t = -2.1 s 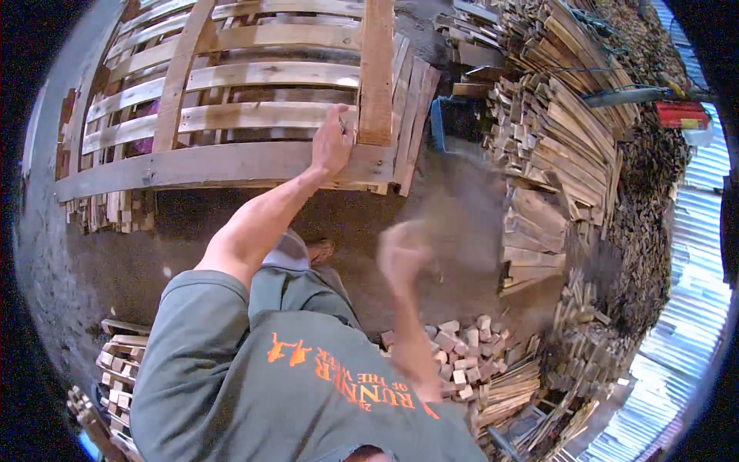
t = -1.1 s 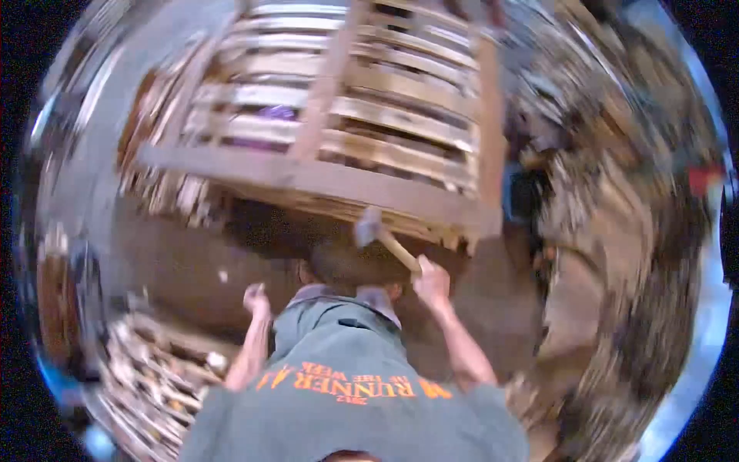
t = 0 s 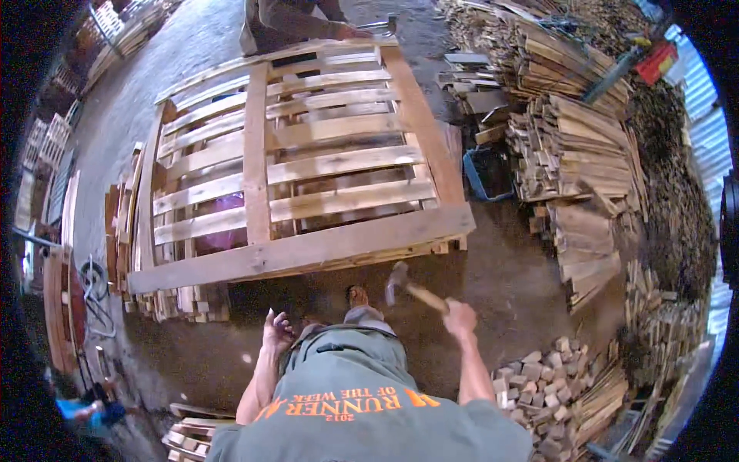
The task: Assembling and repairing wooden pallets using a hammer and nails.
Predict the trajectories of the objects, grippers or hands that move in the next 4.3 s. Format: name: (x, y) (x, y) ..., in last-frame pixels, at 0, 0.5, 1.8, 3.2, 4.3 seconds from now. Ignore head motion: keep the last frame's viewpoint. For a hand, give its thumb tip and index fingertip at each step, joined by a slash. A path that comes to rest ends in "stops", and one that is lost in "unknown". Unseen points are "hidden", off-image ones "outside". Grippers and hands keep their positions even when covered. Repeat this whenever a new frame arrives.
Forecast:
claw hammer with wooden handle: (423, 295) (491, 262) (438, 268) (422, 271) (431, 283)
handful of nails: (281, 327) (287, 310) hidden hidden hidden
left hand: (274, 308)/(279, 319) (281, 294)/(286, 304) (313, 284)/(311, 288) (380, 209)/(368, 212) (388, 212)/(376, 217)
right hand: (445, 311)/(447, 306) (466, 282)/(467, 285) (422, 293)/(424, 295) (413, 302)/(418, 301) (416, 317)/(421, 317)

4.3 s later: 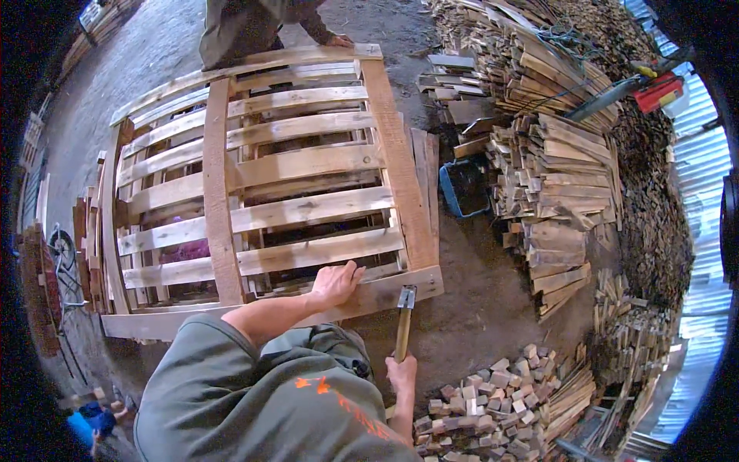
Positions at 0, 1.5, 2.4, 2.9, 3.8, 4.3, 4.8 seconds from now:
claw hammer with wooden handle: (404, 327) (400, 323) (368, 339) (380, 326) (383, 348) (381, 369) (397, 368)
slatted wooden pallet: (218, 185) (214, 184) (223, 176) (215, 171) (230, 155) (223, 158) (221, 151)
left hand: (363, 271)/(350, 273) (364, 271)/(353, 272) (342, 247)/(334, 254) (297, 139)/(306, 145) (374, 85)/(377, 90) (350, 80)/(352, 90) (354, 81)/(355, 91)
right hand: (389, 359)/(394, 359) (383, 352)/(388, 355) (381, 361)/(383, 356) (379, 343)/(388, 344) (387, 364)/(391, 363) (388, 386)/(389, 386) (392, 385)/(396, 391)

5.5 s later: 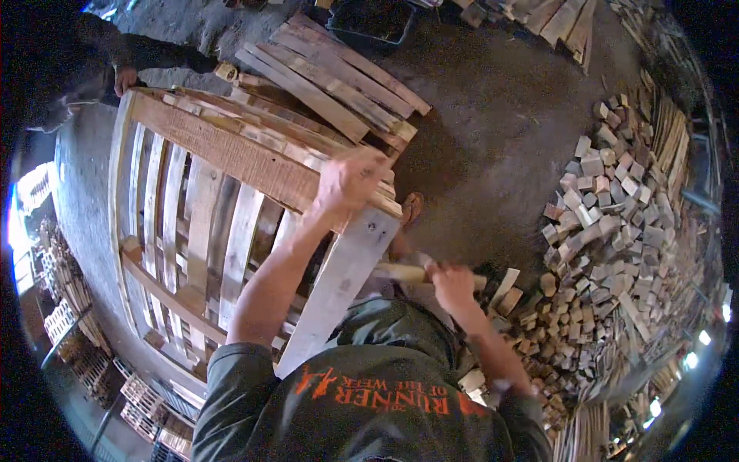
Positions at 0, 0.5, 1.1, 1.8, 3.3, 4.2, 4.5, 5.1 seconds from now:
claw hammer with wooden handle: (406, 274) (432, 287) (409, 268) (418, 250) (454, 260) (444, 268) (423, 265) (427, 264)
slatted wooden pallet: (185, 300) (178, 304) (174, 300) (190, 315) (198, 316) stops
handful of nails: hidden (361, 159) (355, 153) (314, 215) (373, 213) (380, 213) stops
left hand: (387, 164)/(381, 160) (380, 153)/(372, 149) (376, 146)/(369, 143) (299, 192)/(302, 187) (387, 212)/(380, 204) (391, 212)/(384, 206) stops
right hand: (436, 280)/(435, 271) (407, 313)/(411, 307) (388, 303)/(395, 291) (415, 285)/(421, 285) (429, 316)/(436, 300) (428, 315)/(435, 307) (420, 308)/(431, 294) (422, 309)/(435, 300)

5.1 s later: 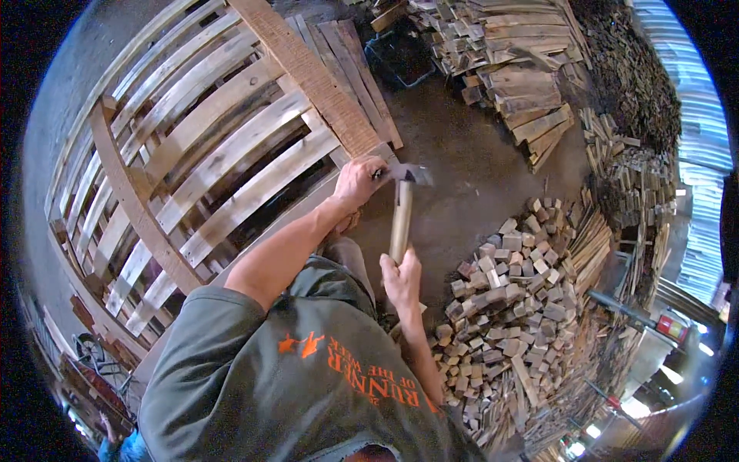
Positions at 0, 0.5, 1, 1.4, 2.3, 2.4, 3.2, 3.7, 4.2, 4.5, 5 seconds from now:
claw hammer with wooden handle: (402, 217) (408, 214) (438, 194) (425, 186) hidden hidden (417, 188) (419, 212) (468, 205) (579, 233) (496, 193)
handful of nails: (378, 174) (362, 155) (246, 282) (204, 340) hidden hidden (192, 379) hidden hidden hidden hidden
left hand: (387, 176)/(382, 169) (364, 161)/(362, 155) (292, 203)/(289, 204) (189, 337)/(197, 343) (170, 352)/(168, 371) (165, 350)/(162, 368) (179, 365)/(179, 367) (289, 188)/(276, 187) (282, 189)/(275, 192) (277, 192)/(271, 196) (274, 193)/(269, 196)
right hand: (387, 255)/(396, 253) (394, 250)/(404, 251) (433, 228)/(435, 229) (425, 215)/(428, 214) (363, 170)/(356, 140) (342, 165)/(333, 134) (416, 221)/(417, 218) (409, 240)/(413, 243) (431, 256)/(440, 246) (502, 251)/(508, 241) (463, 242)/(467, 236)

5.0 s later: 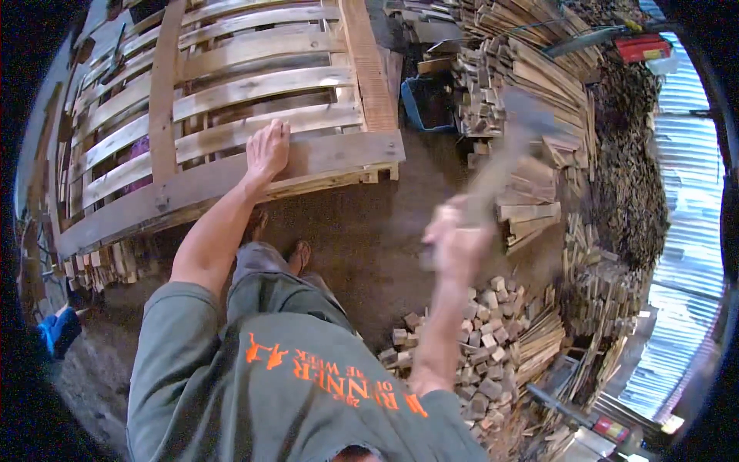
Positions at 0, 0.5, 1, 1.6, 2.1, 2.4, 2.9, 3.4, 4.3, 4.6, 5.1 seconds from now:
claw hammer with wooden handle: (494, 173) (428, 176) (404, 194) (407, 194) (400, 204) (422, 238) (302, 171) (129, 211) (113, 209) (106, 215) (95, 216)
handful of nails: hidden hidden hidden hidden hidden hidden (199, 301) (119, 281) (76, 263) (61, 251) (69, 246)
left hand: (289, 128)/(282, 131) (288, 125)/(280, 131) (286, 131)/(284, 130) (291, 121)/(281, 127) (297, 119)/(287, 125) (295, 150)/(294, 141) (188, 295)/(187, 291) (112, 279)/(111, 276) (68, 264)/(71, 261) (58, 238)/(62, 242) (65, 234)/(65, 240)
right hand: (451, 213)/(456, 209) (406, 216)/(410, 218) (388, 224)/(390, 229) (390, 220)/(389, 226) (404, 238)/(403, 241) (391, 271)/(396, 271) (303, 221)/(306, 215) (146, 245)/(146, 237) (127, 214)/(128, 209) (118, 219)/(119, 216) (103, 225)/(105, 215)

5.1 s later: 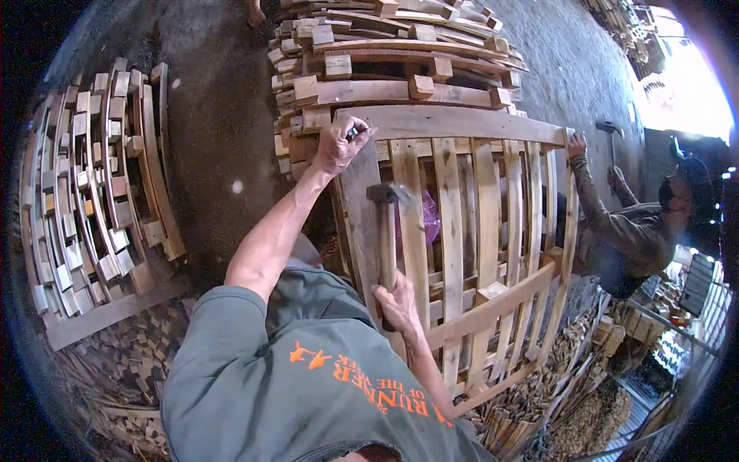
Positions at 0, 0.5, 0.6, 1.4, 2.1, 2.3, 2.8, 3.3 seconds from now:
claw hammer with wooden handle: (387, 240) (403, 175) (401, 176) (403, 176) (391, 180) (405, 173) (421, 232) (418, 238)
handful of nails: (352, 134) (354, 137) (355, 138) (352, 135) (355, 135) (356, 135) (343, 132) (330, 130)
left hand: (371, 130)/(362, 127) (369, 130)/(362, 128) (368, 130)/(362, 127) (368, 128)/(364, 122) (367, 135)/(355, 111) (371, 131)/(358, 110) (351, 116)/(341, 99) (353, 131)/(350, 122)
right hand: (379, 284)/(386, 274) (386, 231)/(394, 229) (385, 230)/(393, 228) (389, 233)/(394, 229) (387, 229)/(391, 220) (385, 226)/(391, 221) (400, 274)/(411, 266) (401, 274)/(412, 272)

